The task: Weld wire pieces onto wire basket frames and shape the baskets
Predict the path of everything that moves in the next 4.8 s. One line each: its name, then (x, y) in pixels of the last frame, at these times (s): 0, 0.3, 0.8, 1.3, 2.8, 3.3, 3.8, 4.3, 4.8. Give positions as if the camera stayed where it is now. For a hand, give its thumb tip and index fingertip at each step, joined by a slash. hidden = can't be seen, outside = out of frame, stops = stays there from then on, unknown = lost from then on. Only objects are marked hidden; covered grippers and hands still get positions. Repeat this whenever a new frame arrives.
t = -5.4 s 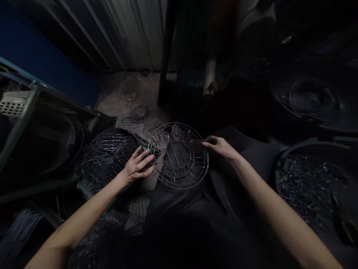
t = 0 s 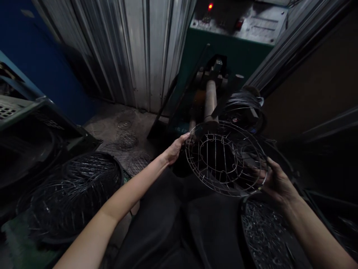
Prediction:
round wire basket with crossbars: (225, 158) (225, 159) (225, 158) (225, 157) (175, 153) (190, 130) (185, 137) (182, 140) (180, 140)
left hand: (189, 133)/(194, 136) (190, 133)/(197, 136) (192, 136)/(190, 129) (194, 137)/(194, 134) (158, 117)/(158, 112) (188, 74)/(196, 69) (164, 103)/(171, 96) (155, 111)/(159, 106) (150, 115)/(152, 109)
right hand: (261, 160)/(253, 157) (259, 161)/(252, 158) (259, 162)/(252, 157) (259, 162)/(254, 159) (203, 152)/(193, 153) (216, 143)/(201, 142) (213, 145)/(206, 144) (214, 143)/(208, 143) (213, 143)/(208, 140)

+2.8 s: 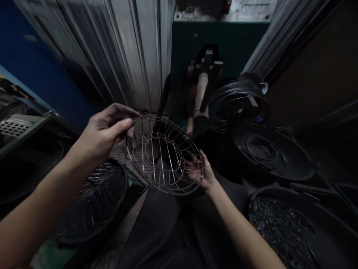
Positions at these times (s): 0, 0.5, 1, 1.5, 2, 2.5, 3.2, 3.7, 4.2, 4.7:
round wire basket with crossbars: (164, 155) (179, 129) (174, 137) (171, 140) (171, 141) (171, 142) (172, 145) (179, 190) (223, 203) (184, 223)
left hand: (134, 122)/(136, 116) (163, 73)/(171, 67) (144, 106)/(149, 98) (139, 115)/(142, 109) (136, 119)/(138, 113) (136, 121)/(139, 113) (135, 123)/(133, 113) (186, 176)/(191, 155) unknown
right hand: (198, 150)/(189, 152) (210, 139)/(196, 140) (208, 141)/(201, 141) (208, 140)/(202, 141) (206, 140)/(202, 138) (207, 140)/(199, 139) (216, 147)/(216, 145) (177, 186)/(182, 179) (229, 190)/(213, 185) (188, 212)/(180, 203)

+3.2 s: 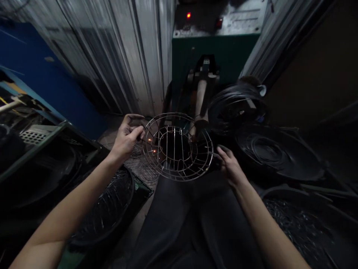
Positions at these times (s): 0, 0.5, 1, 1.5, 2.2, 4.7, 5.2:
round wire basket with crossbars: (177, 146) (183, 185) (219, 200) (191, 219) (187, 215) (148, 166) (148, 167)
left hand: (144, 128)/(142, 119) (190, 168)/(193, 151) (245, 179)/(240, 139) (201, 204)/(201, 186) (196, 222)/(199, 217) (150, 157)/(149, 157) (147, 160)/(145, 157)
right hand: (219, 148)/(218, 146) (183, 179)/(187, 174) (226, 178)/(214, 177) (194, 208)/(187, 201) (196, 200)/(191, 199) unknown

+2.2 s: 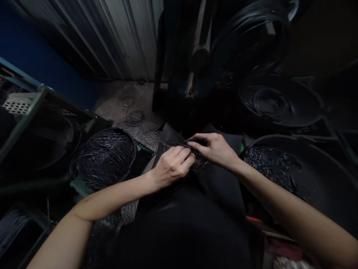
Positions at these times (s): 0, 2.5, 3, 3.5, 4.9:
round wire basket with crossbars: (182, 155) (146, 129) (146, 131) (149, 128) (149, 128)
left hand: (189, 158)/(193, 155) (147, 121)/(146, 121) (144, 124)/(142, 122) (162, 129)/(168, 120) (176, 143)/(175, 134)

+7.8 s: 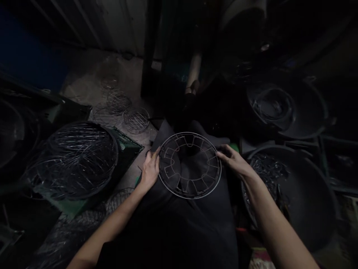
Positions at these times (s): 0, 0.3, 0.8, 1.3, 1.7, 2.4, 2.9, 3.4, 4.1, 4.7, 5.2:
open-center wire basket frame: (190, 166) (190, 167) (204, 176) (206, 180) (204, 179) (205, 174) (210, 167) (215, 168) (212, 166) (217, 163) (173, 154)
large wire ring: (190, 165) (190, 166) (205, 175) (206, 178) (204, 178) (205, 173) (210, 167) (215, 168) (212, 165) (217, 163) (173, 154)
left hand: (158, 156)/(160, 147) (163, 158)/(160, 148) (179, 157)/(176, 155) (177, 157)/(177, 150) (177, 157)/(177, 148) (179, 150)/(179, 142) (187, 142)/(188, 141) (191, 143)/(190, 140) (193, 143)/(188, 141) (191, 138)/(190, 139) (143, 142)/(141, 147)
right hand: (215, 152)/(216, 148) (219, 157)/(219, 159) (241, 177)/(238, 180) (240, 171)/(233, 164) (234, 167)/(233, 167) (238, 161)/(230, 152) (241, 154)/(233, 148) (248, 156)/(237, 145) (245, 172)/(236, 161) (252, 176)/(242, 171) (202, 150)/(200, 141)

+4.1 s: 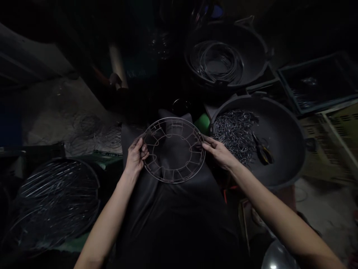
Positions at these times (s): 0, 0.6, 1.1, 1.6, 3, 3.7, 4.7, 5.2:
open-center wire basket frame: (173, 150) (175, 146) (136, 156) (128, 161) (125, 166) (148, 170) (155, 162) (153, 160)
large wire ring: (173, 149) (175, 145) (136, 155) (128, 160) (124, 165) (148, 169) (155, 162) (153, 160)
left hand: (145, 138)/(145, 137) (140, 135)/(141, 136) (102, 158)/(103, 165) (99, 166)/(100, 169) (78, 167)/(83, 178) (125, 149)/(132, 138) (171, 182)/(170, 159) (170, 179)/(169, 156)
right hand: (202, 142)/(197, 134) (206, 143)/(203, 141) (157, 140)/(157, 132) (151, 165)/(154, 145) (159, 142)/(155, 137) (174, 143)/(175, 141) (179, 183)/(182, 187) (182, 181)/(187, 190)

